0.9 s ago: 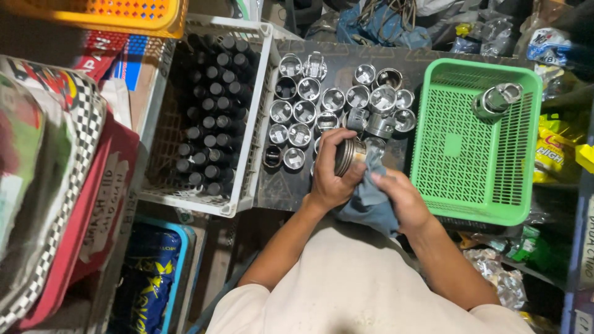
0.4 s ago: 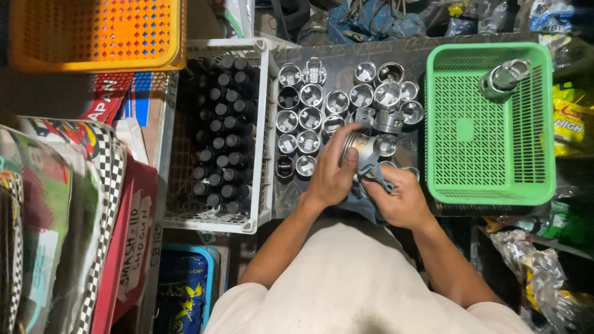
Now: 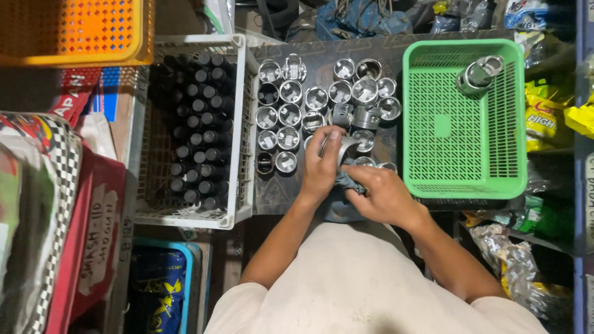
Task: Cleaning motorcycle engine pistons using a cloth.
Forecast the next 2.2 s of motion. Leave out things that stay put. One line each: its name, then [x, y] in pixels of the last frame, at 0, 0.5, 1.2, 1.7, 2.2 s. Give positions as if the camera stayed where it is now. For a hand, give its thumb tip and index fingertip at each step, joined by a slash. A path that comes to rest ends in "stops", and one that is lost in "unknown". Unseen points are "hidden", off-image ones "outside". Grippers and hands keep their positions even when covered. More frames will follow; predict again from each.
silver metal piston: [342, 148] [345, 146] [301, 138] [338, 146] [337, 152]
blue-grey cloth: [344, 193] [351, 195] [303, 171] [348, 182] [357, 193]
left hand: [336, 135]/[345, 132] [330, 136]/[344, 127] [279, 128]/[302, 115] [335, 136]/[344, 126] [350, 143]/[350, 136]
right hand: [351, 192]/[343, 173] [365, 192]/[348, 168] [309, 177]/[304, 154] [350, 186]/[342, 176] [361, 181]/[357, 190]

